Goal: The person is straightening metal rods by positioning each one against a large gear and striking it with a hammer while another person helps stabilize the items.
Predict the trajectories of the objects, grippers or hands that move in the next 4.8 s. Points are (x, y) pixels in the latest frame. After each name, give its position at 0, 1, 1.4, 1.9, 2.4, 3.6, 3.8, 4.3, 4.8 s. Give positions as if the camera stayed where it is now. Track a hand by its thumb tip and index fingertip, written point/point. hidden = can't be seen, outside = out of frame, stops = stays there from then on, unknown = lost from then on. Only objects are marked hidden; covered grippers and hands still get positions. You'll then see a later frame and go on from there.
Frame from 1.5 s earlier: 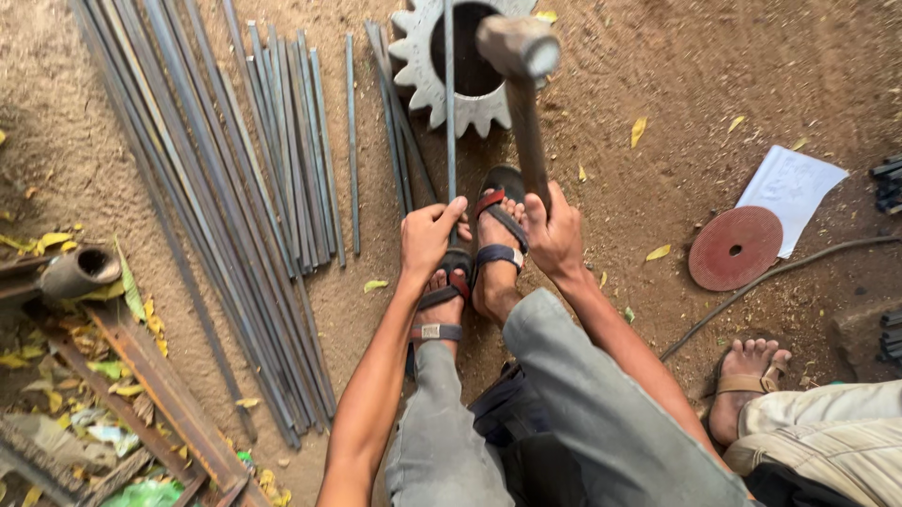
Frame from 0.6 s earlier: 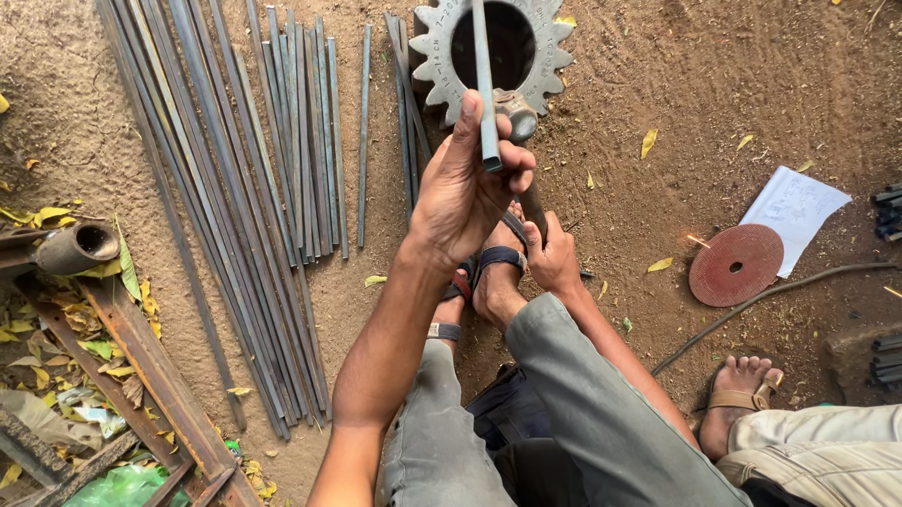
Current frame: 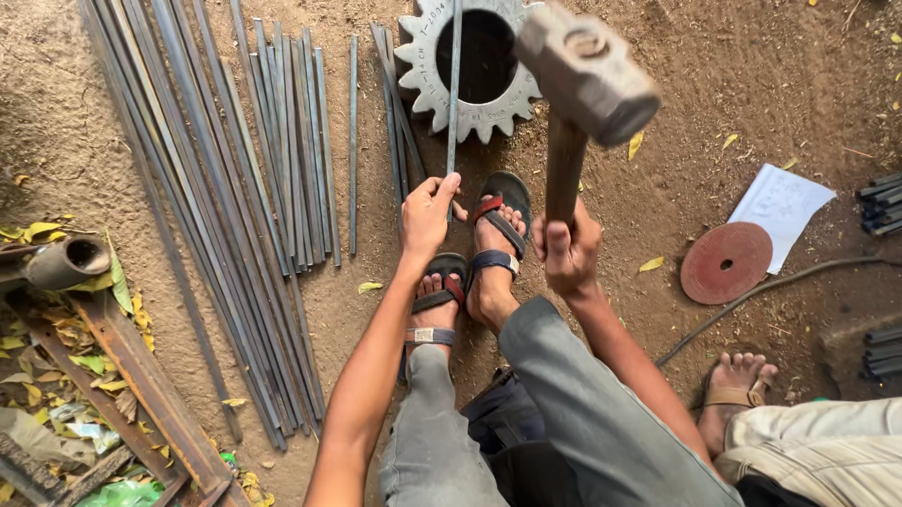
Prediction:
sledge hammer with wooden handle: (571, 127) (685, 100) (764, 134) (498, 126) (602, 85) (510, 155) (512, 150) (518, 154) (519, 155)
short blue-grey square metal rod: (454, 96) (462, 101) (428, 196) (430, 202) (434, 205) (445, 117) (458, 126) (472, 87) (474, 85)
left hand: (455, 173)/(460, 193) (416, 206)/(411, 176) (405, 286)/(393, 268) (406, 294)/(406, 279) (414, 296)/(408, 284) (434, 218)/(428, 217) (449, 206)/(465, 211) (457, 134)/(502, 112) (451, 131)/(500, 143)
right hand: (558, 227)/(545, 222) (621, 232)/(589, 224) (655, 247)/(617, 226) (531, 212)/(530, 233) (592, 214)/(569, 210) (531, 229)/(542, 235) (533, 226)/(542, 238) stops

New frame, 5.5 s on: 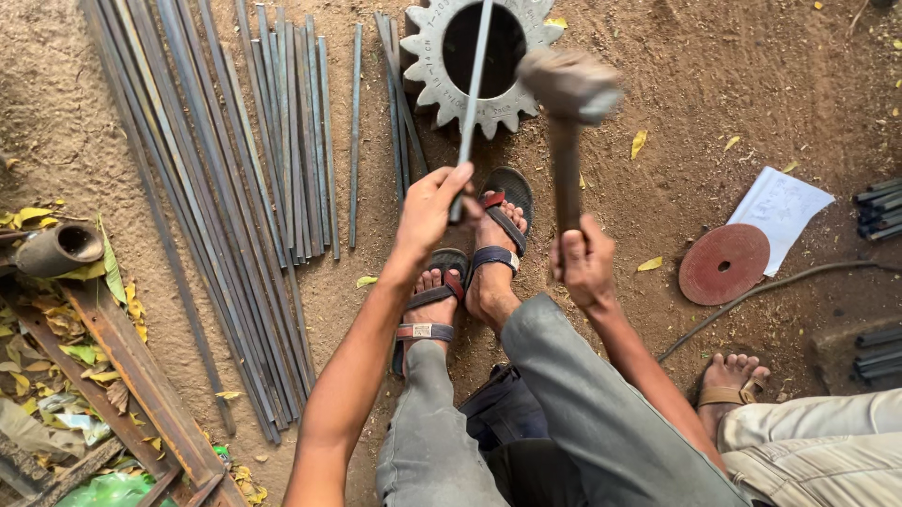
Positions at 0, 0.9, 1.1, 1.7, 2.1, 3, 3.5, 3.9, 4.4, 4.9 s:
sledge hammer with wooden handle: (565, 134) (635, 86) (643, 97) (563, 94) (527, 142) (525, 140) (574, 74) (535, 140) (535, 151) (536, 153)
short blue-grey square metal rod: (474, 92) (479, 90) (452, 96) (446, 194) (459, 112) (476, 85) (455, 102) (416, 103) hidden hidden
left hand: (465, 164)/(472, 188) (427, 150)/(401, 113) (425, 199)/(410, 172) (423, 281)/(425, 274) (451, 204)/(462, 209) (455, 121)/(505, 138) (450, 179)/(457, 197) (415, 195)/(424, 196) (375, 226)/(359, 221) (437, 198)/(416, 187)
right hand: (566, 228)/(556, 239) (621, 216)/(602, 220) (626, 223)/(605, 220) (571, 217)/(558, 228) (534, 218)/(536, 229) (532, 217)/(532, 227) (559, 190)/(548, 183) (533, 215)/(535, 222) (537, 223)/(539, 232) (538, 221)/(539, 231)

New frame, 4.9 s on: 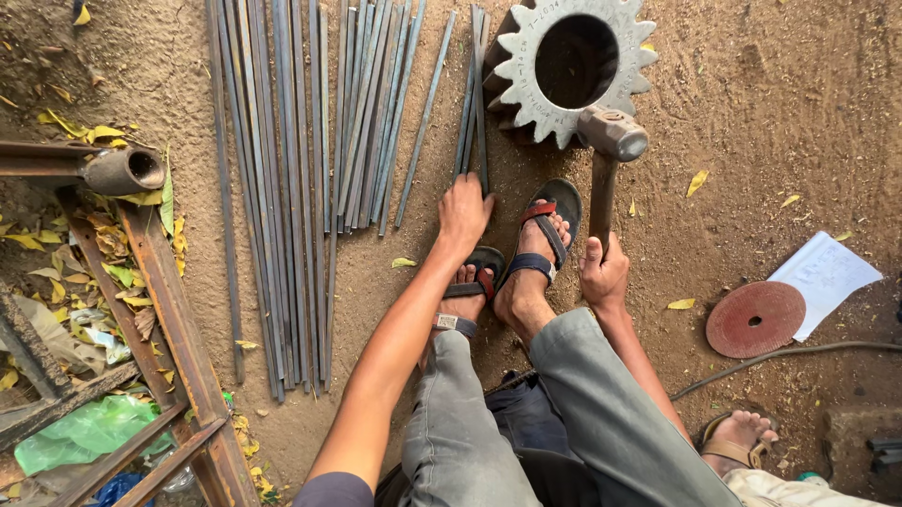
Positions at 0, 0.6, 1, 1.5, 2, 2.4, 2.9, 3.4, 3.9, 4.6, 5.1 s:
sledge hammer with wooden handle: (605, 169) (605, 169) (604, 162) (603, 175) (766, 207) (586, 110) (591, 173) (587, 176) (670, 135) (635, 55) (813, 106)
short rust-tinged square metal rod: (481, 115) (498, 119) (552, 120) (598, 93) (564, 87) (537, 88) (604, 90) (602, 83) (583, 99) (539, 97) (565, 78)
left hand: (491, 193)/(472, 178) (476, 225)/(482, 209) (519, 205)/(539, 191) (562, 139)/(616, 126) (527, 162)/(535, 179) (508, 169)/(513, 194) (556, 126)/(612, 153) (558, 114)/(590, 162) (548, 132)/(567, 178) (509, 205)/(504, 224) (494, 166)/(485, 143)
right hand: (591, 237)/(587, 248) (593, 237)/(588, 245) (592, 233)/(589, 244) (594, 239)/(587, 247) (666, 267)/(647, 247) (586, 206)/(585, 213) (580, 240)/(580, 242) (564, 238)/(582, 223) (615, 200)/(673, 175) (606, 149)/(648, 93) (690, 196)/(791, 165)

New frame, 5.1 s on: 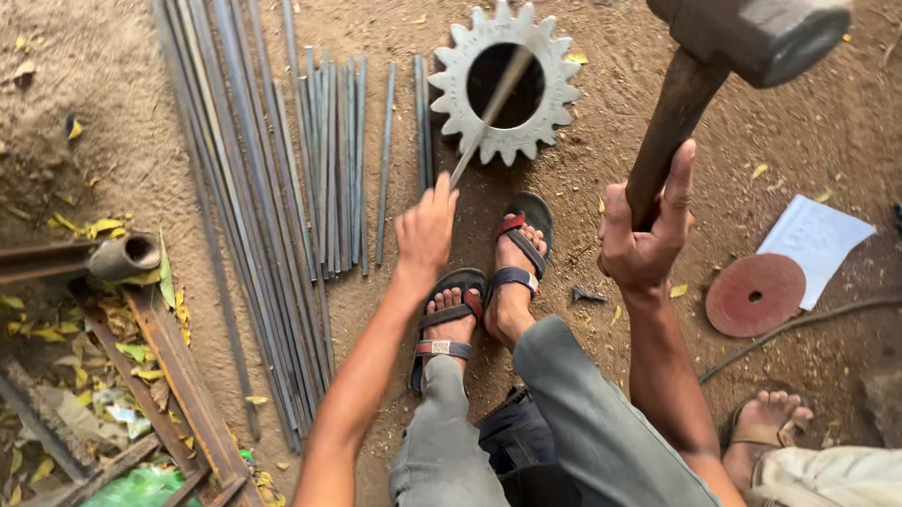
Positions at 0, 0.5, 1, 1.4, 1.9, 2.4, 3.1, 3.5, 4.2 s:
sledge hammer with wooden handle: (691, 87) (534, 60) (545, 58) (560, 159) (557, 167) (628, 78) (565, 152) (562, 159) (621, 140)
short rust-tinged square metal rod: (496, 106) (478, 118) (486, 129) (503, 128) (505, 131) (485, 124) (396, 169) stops
short grey square metal rod: (420, 155) (420, 155) (420, 155) (420, 155) (420, 155) (420, 155) (420, 155) (423, 152) (457, 230)
left hand: (454, 194)/(442, 176) (455, 212)/(444, 198) (462, 211)/(451, 195) (483, 166)/(515, 160) (487, 149)/(536, 157) (468, 221)/(475, 230) (433, 235)/(411, 220) (444, 235)/(430, 232) (436, 329)/(437, 316)
right hand: (616, 186)/(686, 142) (551, 141)/(563, 75) (555, 125)/(571, 58) (557, 231)/(577, 181) (553, 236)/(575, 188) (584, 171)/(638, 137) (556, 219)/(578, 181) (553, 225)/(577, 182) (583, 230)/(627, 189)

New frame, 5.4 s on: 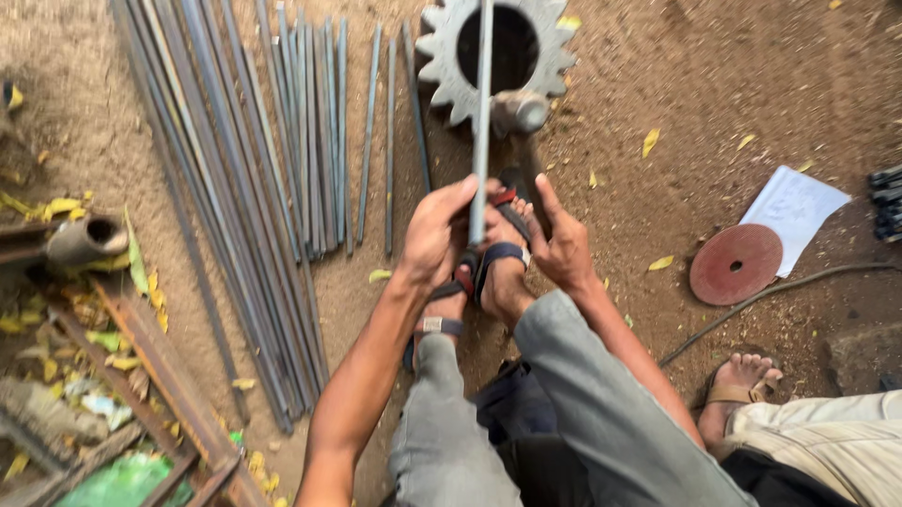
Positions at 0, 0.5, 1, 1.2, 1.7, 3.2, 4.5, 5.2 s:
sledge hammer with wooden handle: (527, 149) (527, 158) (534, 146) (599, 121) (578, 70) (538, 147) (564, 6) outside
short grey square metal rod: (482, 113) (485, 75) (494, 81) (490, 101) (479, 59) (487, 92) (464, 92) (472, 103)
left hand: (464, 188)/(488, 194) (466, 116)/(517, 121) (462, 117)/(509, 151) (481, 165)/(491, 189) (519, 214)/(503, 171) (462, 122)/(512, 124) (458, 194)/(463, 215) (463, 203)/(449, 221)
right hand: (528, 222)/(541, 178) (523, 220)/(537, 176) (529, 220)/(546, 175) (564, 202)/(596, 166) (563, 177)/(598, 121) (530, 214)/(551, 170) (558, 119)/(591, 55) (553, 73)/outside

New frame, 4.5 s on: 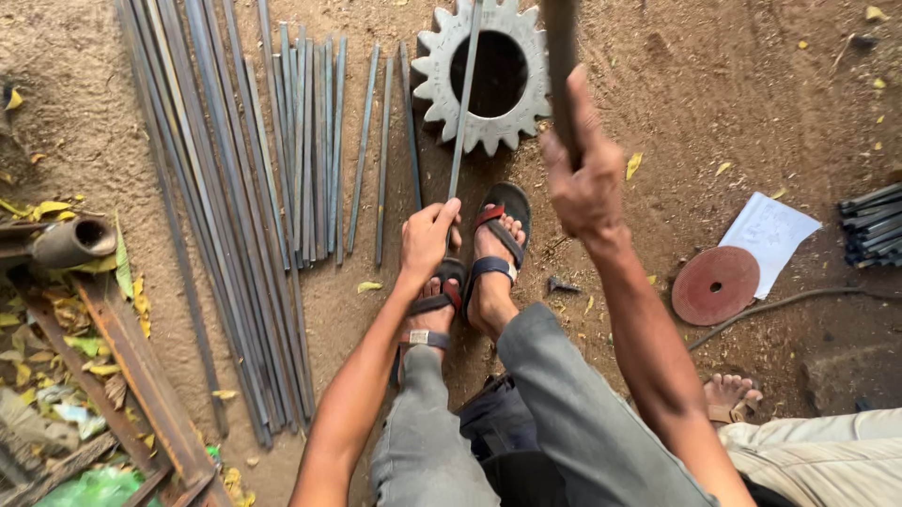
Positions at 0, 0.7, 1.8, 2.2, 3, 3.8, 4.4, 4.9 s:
sledge hammer with wooden handle: (561, 35) (567, 2) (592, 99) (650, 78) (543, 169) (542, 147) (484, 132) (507, 168)
short grey square metal rod: (464, 110) (471, 122) (495, 105) (489, 120) (364, 149) stops
short dark grey square metal rod: (413, 145) (413, 145) (413, 145) (413, 145) (413, 145) (415, 199) (439, 210) (451, 163)
left hand: (453, 207)/(456, 228) (457, 216)/(443, 233) (474, 140)/(505, 167) (494, 172)/(503, 201) (415, 222)/(390, 212) (408, 291)/(416, 271) (409, 308)/(412, 290) (424, 256)/(428, 256)
right hand: (552, 139)/(585, 80) (549, 96)/(577, 30) (571, 200)/(607, 154) (593, 193)/(646, 150) (533, 232)/(556, 195) (536, 225)/(562, 182) (502, 223)/(511, 167) (510, 240)/(527, 196)

